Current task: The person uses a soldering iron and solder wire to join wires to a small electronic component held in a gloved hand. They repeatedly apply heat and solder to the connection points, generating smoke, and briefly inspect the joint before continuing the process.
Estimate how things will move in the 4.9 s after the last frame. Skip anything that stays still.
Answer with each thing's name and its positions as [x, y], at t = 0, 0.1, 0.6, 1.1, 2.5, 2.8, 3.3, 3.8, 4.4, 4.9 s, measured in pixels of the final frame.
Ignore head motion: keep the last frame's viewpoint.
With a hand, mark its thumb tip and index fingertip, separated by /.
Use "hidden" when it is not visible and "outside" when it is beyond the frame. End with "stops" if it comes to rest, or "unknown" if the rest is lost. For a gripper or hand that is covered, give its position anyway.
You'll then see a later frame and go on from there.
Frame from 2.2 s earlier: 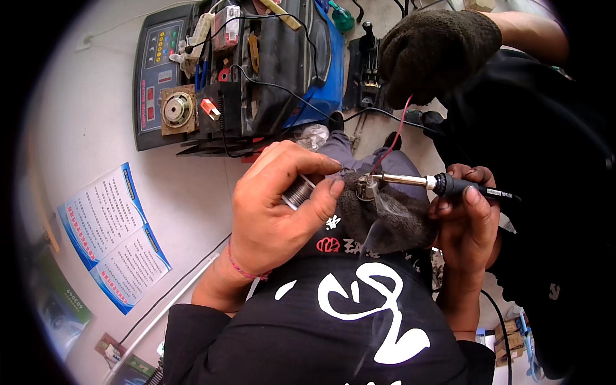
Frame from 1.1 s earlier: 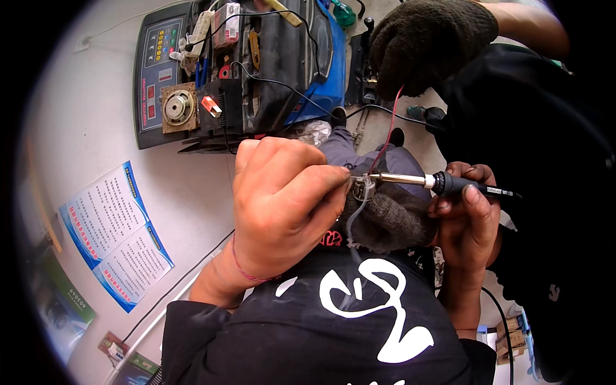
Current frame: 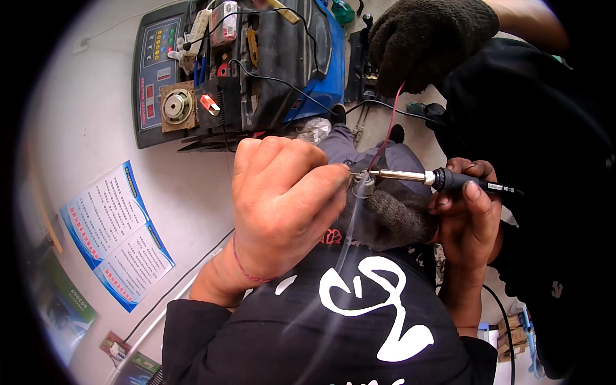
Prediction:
spool of silver solder wire: [353, 174] [354, 174] [355, 177] hidden hidden hidden [321, 346] [322, 355] [291, 273] hidden
left hand: [332, 184]/[338, 173] [332, 183]/[340, 171] [333, 184]/[339, 173] [331, 184]/[343, 173] [331, 292]/[327, 286] outside [321, 374]/[313, 375] [304, 305]/[302, 265] [296, 278]/[332, 262] outside

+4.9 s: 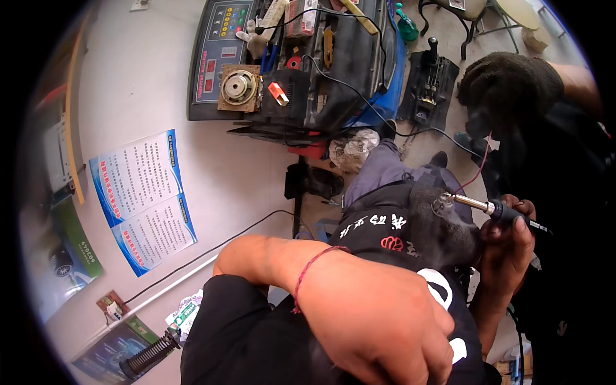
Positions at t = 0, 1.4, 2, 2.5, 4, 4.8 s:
spool of silver solder wire: hidden [379, 258] [381, 259] [381, 262] [405, 250] [419, 230]
left hand: [396, 382]/outside [386, 246]/[396, 243] [387, 247]/[391, 243] [388, 249]/[392, 244] [392, 244]/[399, 245] [397, 226]/[415, 223]

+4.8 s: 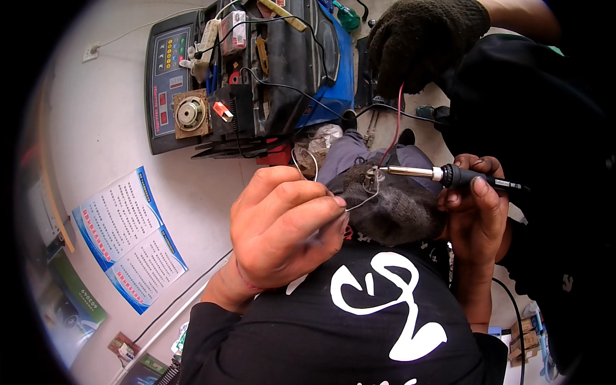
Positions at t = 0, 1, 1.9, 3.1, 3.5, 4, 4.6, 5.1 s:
spool of silver solder wire: [346, 209] [348, 201] [359, 189] [366, 193] [358, 193] [353, 192] stops
left hand: [326, 210]/[333, 202] [322, 201]/[337, 194] [328, 193]/[348, 175] [336, 195]/[354, 184] [332, 195]/[349, 184] [328, 191]/[343, 180] stops

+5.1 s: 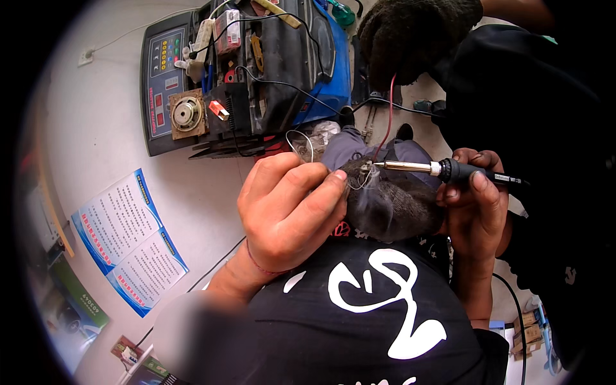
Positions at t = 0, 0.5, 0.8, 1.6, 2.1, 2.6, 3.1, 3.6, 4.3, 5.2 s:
black-handled soldering iron: [448, 170] [447, 169] [450, 170] [453, 166] [456, 167] [460, 167] [464, 171] [464, 175] [463, 185] [456, 206]
spool of silver solder wire: [349, 186] [352, 184] [351, 184] [356, 176] [368, 178] [374, 174] [378, 176] [379, 179] [377, 180] [371, 180]
left hand: [327, 187]/[340, 174] [327, 183]/[342, 170] [328, 183]/[341, 170] [341, 177]/[350, 162] [352, 183]/[362, 171] [358, 181]/[365, 168] [360, 182]/[369, 172] [361, 185]/[371, 175] [361, 185]/[368, 175] [353, 184]/[362, 174]
right hand: [480, 173]/[473, 153] [481, 172]/[473, 153] [482, 171]/[474, 153] [486, 168]/[478, 149] [487, 172]/[480, 151] [490, 174]/[481, 153] [493, 177]/[485, 156] [492, 181]/[488, 162] [496, 197]/[495, 179] [480, 236]/[495, 209]

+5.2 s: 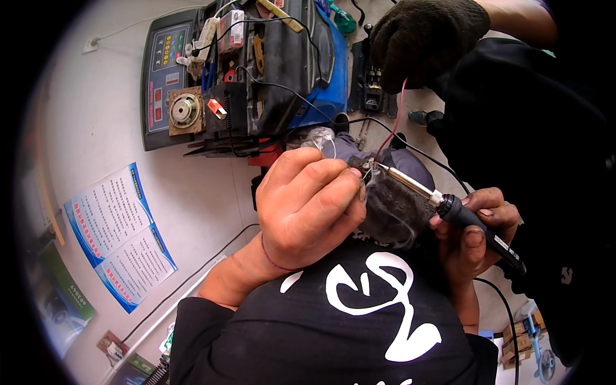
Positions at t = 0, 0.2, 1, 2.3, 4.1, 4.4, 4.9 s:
spool of silver solder wire: [364, 177] [366, 176] [369, 176] [372, 167] [368, 162] stops
left hand: [346, 182]/[356, 170] [349, 181]/[359, 169] [353, 181]/[363, 169] [359, 175]/[367, 163] [360, 173]/[364, 160] stops
right hand: [472, 235]/[486, 211] [464, 238]/[484, 215] [451, 250]/[482, 224] [447, 237]/[480, 218] [451, 236]/[481, 214] [453, 237]/[480, 213] [433, 221]/[479, 217]

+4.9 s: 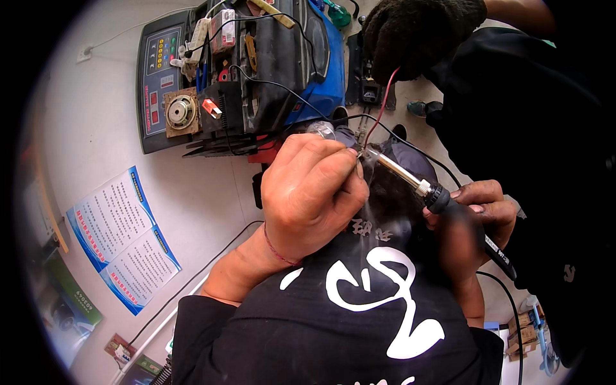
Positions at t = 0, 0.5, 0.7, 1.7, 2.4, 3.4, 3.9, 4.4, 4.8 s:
left hand: [348, 165]/[353, 153] [347, 162]/[355, 149] [349, 161]/[355, 150] [344, 168]/[338, 159] [349, 172]/[350, 160] stops
right hand: [429, 216]/[476, 211] [438, 224]/[473, 203] [439, 221]/[474, 202] [452, 225]/[480, 202] [462, 225]/[484, 200] [462, 221]/[485, 200] [463, 227]/[483, 204] [459, 228]/[481, 205] [456, 228]/[480, 206]

